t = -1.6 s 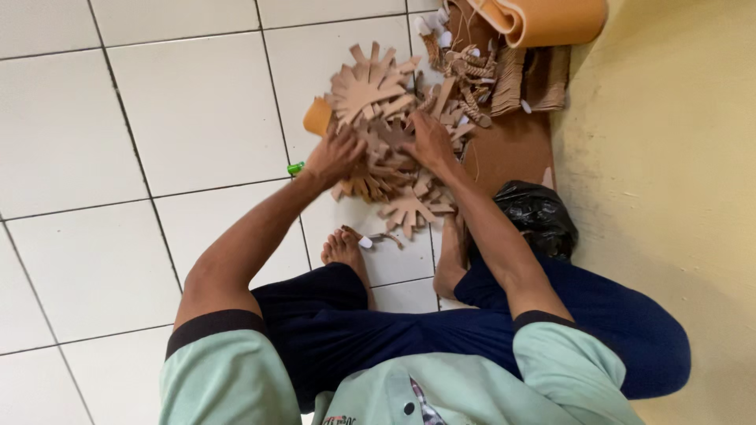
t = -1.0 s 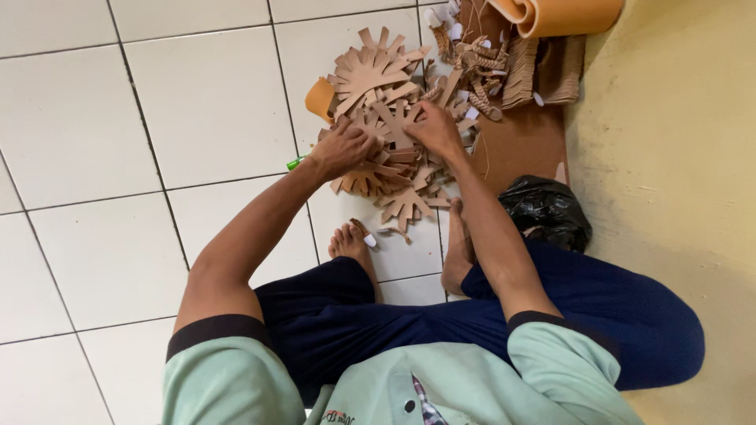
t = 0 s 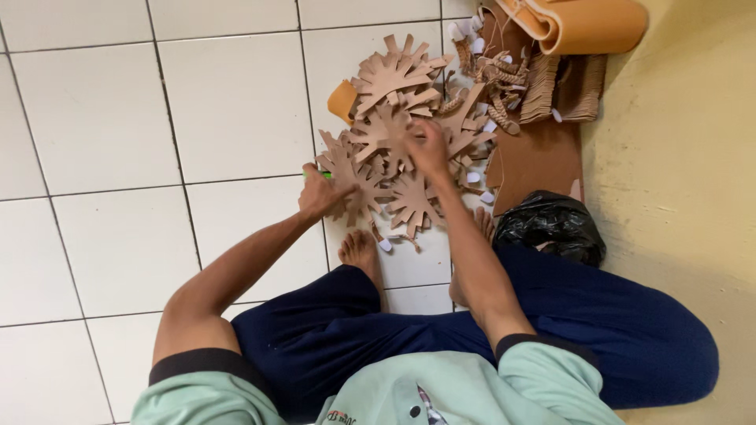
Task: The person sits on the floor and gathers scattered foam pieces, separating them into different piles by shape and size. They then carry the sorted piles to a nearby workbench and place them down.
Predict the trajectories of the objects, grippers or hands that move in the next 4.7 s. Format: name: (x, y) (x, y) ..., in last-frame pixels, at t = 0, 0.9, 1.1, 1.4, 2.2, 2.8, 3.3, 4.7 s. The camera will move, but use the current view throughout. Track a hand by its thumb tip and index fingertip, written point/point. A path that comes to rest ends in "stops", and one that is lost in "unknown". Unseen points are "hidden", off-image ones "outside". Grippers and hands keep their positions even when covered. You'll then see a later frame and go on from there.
bunch of tan star-shaped foam cutouts: (392, 139) (394, 133) (382, 129) (323, 134) (312, 139) (313, 135) (331, 155) (330, 149)
left hand: (364, 180)/(317, 163) (356, 140)/(360, 99) (363, 126)/(359, 119) (300, 137)/(264, 65) (305, 125)/(278, 97) (287, 122)/(294, 112) (317, 163)/(316, 169) (286, 115)/(249, 91)
right hand: (389, 127)/(398, 121) (448, 127)/(492, 124) (402, 130)/(445, 105) (355, 100)/(393, 75) (316, 121)/(326, 83) (314, 118)/(344, 67) (323, 119)/(333, 89) (310, 144)/(312, 110)

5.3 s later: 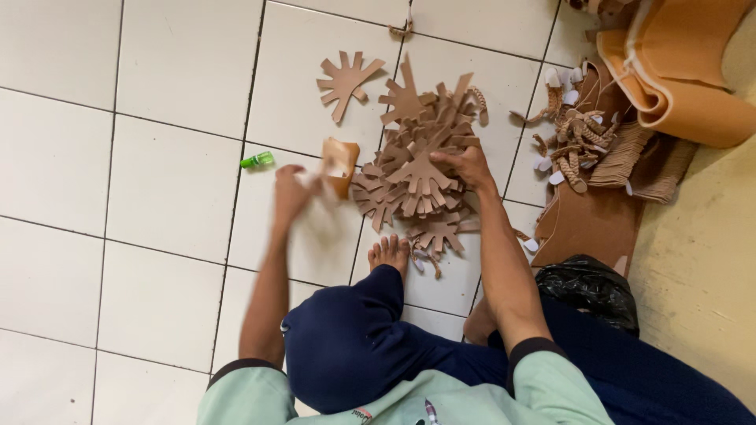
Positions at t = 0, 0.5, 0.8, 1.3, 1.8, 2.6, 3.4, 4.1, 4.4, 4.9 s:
bunch of tan star-shaped foam cutouts: (423, 151) (459, 113) (489, 95) (523, 94) (436, 194) (458, 163) (359, 170) (361, 177) (362, 175) (363, 185)
stack of U-shaped foam pieces: (338, 168) (309, 173) (301, 181) (291, 171) (283, 188) stops
left hand: (322, 160)/(304, 149) (309, 175)/(297, 171) (274, 164)/(290, 170) (307, 180)/(263, 167) (374, 191)/(350, 171) (385, 96)/(356, 65) (371, 175)/(339, 127) (368, 183)/(344, 141) (357, 173)/(345, 141) (368, 186)/(344, 152)
right hand: (413, 147)/(421, 133) (461, 99)/(476, 110) (498, 84)/(504, 91) (559, 66)/(531, 53) (435, 193)/(447, 176) (473, 160)/(469, 166) (346, 146)/(362, 125) (373, 94)/(371, 86) (334, 164)/(348, 129) (355, 113)/(348, 110)

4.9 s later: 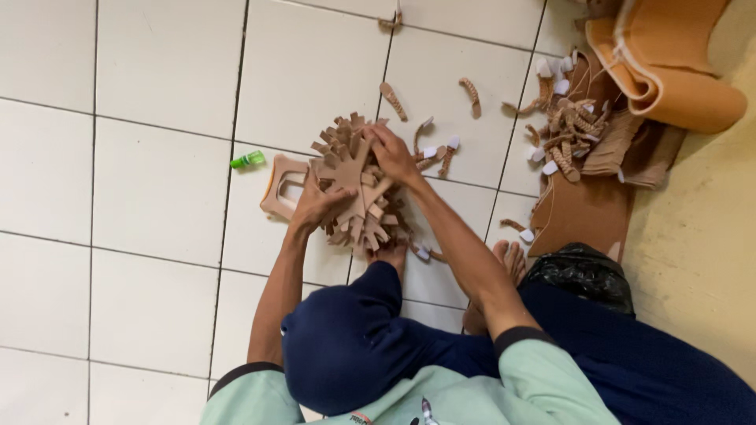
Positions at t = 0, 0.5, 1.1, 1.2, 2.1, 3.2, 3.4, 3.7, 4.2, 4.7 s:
bunch of tan star-shaped foam cutouts: (358, 183) (275, 136) (315, 135) (314, 140) (125, 233) (182, 166) (190, 167) stops
small green bottle: (248, 161) (248, 161) (248, 161) (248, 161) (248, 161) (318, 121) (331, 114) (515, 4) (514, 14) (514, 14)
stack of U-shaped foam pieces: (283, 189) (283, 189) (283, 189) (283, 189) (340, 141) (393, 119) (393, 119) (393, 119) (393, 119) (389, 165)
left hand: (362, 184)/(337, 149) (272, 152)/(265, 131) (318, 155)/(315, 137) (316, 156)/(308, 135) (127, 252)/(141, 221) (190, 167)/(164, 155) (196, 166)/(180, 155) (201, 170)/(189, 160) (201, 169)/(196, 166) (198, 165)/(182, 154)
right hand: (348, 109)/(340, 106) (414, 255)/(398, 231) (351, 106)/(328, 87) (343, 107)/(325, 87) (336, 143)/(341, 116) (271, 155)/(254, 142) (330, 119)/(331, 102) outside (406, 64)/(424, 36) (386, 178)/(417, 151)

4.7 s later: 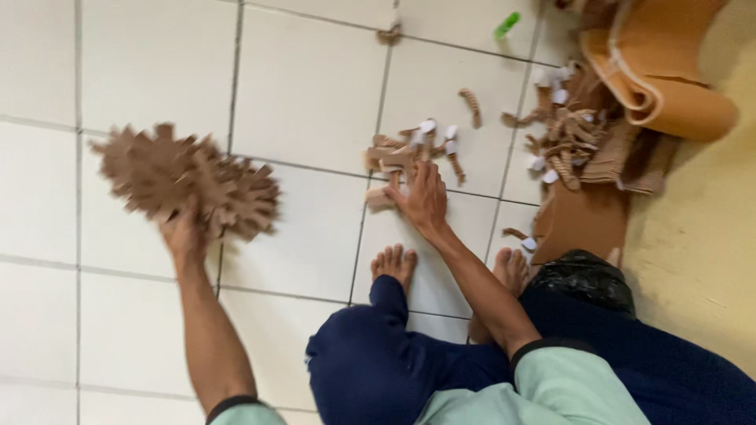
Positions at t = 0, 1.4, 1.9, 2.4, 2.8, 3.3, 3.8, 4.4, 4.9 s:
bunch of tan star-shaped foam cutouts: (187, 183) (242, 156) (256, 199) (282, 178) (283, 174) (274, 140) (226, 123) outside outside
stack of U-shaped foam pieces: (387, 175) (415, 173) (408, 184) (397, 151) (523, 92) (394, 118) (362, 69) (537, 109) (528, 90)
pile of braided straps with white tabs: (565, 136) (565, 136) (565, 136) (565, 136) (565, 136) (565, 136) (565, 136) (569, 120) (508, 166)
left hand: (193, 180)/(175, 169) (241, 156)/(229, 146) (249, 211)/(251, 198) (280, 196)/(278, 183) (281, 188)/(296, 205) (262, 158)/(274, 146) (223, 158)/(231, 139) (296, 19)/(319, 4) (258, 50)/(292, 33)
right hand: (384, 188)/(415, 161) (407, 154)/(404, 155) (407, 173)/(404, 167) (404, 146)/(402, 133) (516, 85)/(533, 70) (400, 116)/(400, 108) (363, 105)/(361, 61) (547, 95)/(561, 78) (534, 81)/(529, 99)

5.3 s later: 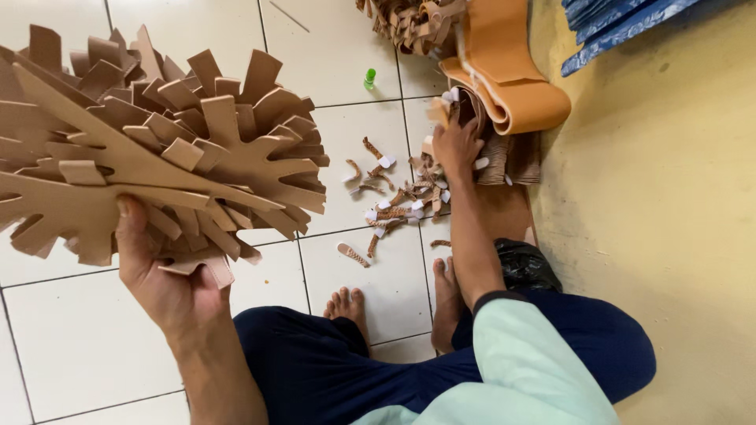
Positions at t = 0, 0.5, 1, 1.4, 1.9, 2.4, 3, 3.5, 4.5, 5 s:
bunch of tan star-shaped foam cutouts: (156, 151) (159, 166) (210, 157) (284, 124) (366, 153) (314, 233) (303, 260) (259, 240) (290, 213) (268, 222)
stack of U-shaped foam pieces: (437, 122) (382, 156) (396, 148) (410, 159) (427, 173) (425, 212) stops
pile of braided straps with white tabs: (413, 189) (394, 202) (400, 214) stops
brown foam sheets: (506, 213) (506, 213) (506, 213) (506, 213) (506, 213) (506, 213) (506, 213) (495, 209) (499, 206) (478, 212)
left hand: (115, 207)/(150, 188) (107, 222)/(149, 193) (166, 221)/(217, 239) (233, 169)/(254, 146) (296, 206)/(329, 191) (293, 296)/(314, 258) (286, 323)/(315, 329) (273, 290)/(281, 265) (292, 230)/(280, 217) (277, 242)/(274, 238)
right hand: (435, 118)/(448, 104) (388, 151)/(395, 138) (393, 146)/(402, 129) (387, 178)/(390, 163) (429, 186)/(434, 175) (512, 147)/(519, 139) (497, 167)/(504, 156) (413, 151)/(425, 131) (394, 147)/(398, 126) (442, 156)/(449, 115)

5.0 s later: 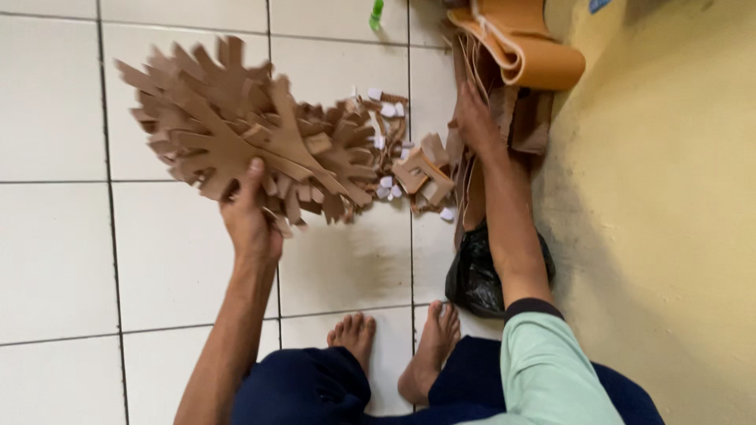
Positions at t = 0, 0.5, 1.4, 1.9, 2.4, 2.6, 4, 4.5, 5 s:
bunch of tan star-shaped foam cutouts: (250, 136) (221, 130) (225, 148) (230, 147) (223, 152) (221, 153) (169, 176) (148, 190) (135, 205)
pile of braided straps with white tabs: (384, 144) (384, 144) (384, 144) (384, 144) (384, 144) (384, 144) (384, 144) (351, 150) (343, 200)
brown foam sheets: (478, 177) (493, 179) (475, 186) (496, 178) (494, 175) (496, 173) (481, 167) (490, 182) (490, 182)
left hand: (258, 158)/(255, 159) (225, 164)/(230, 166) (230, 188)/(231, 169) (238, 188)/(236, 171) (234, 193)/(230, 177) (228, 198)/(222, 178) (181, 217)/(184, 203) (165, 238)/(176, 232) (144, 255)/(160, 247)
right hand: (448, 116)/(461, 72) (386, 167)/(390, 146) (475, 166)/(463, 135) (411, 185)/(416, 169) (469, 181)/(469, 168) (466, 178)/(463, 163) (477, 137)/(489, 104) (355, 131)/(366, 105) (299, 174)/(305, 143)

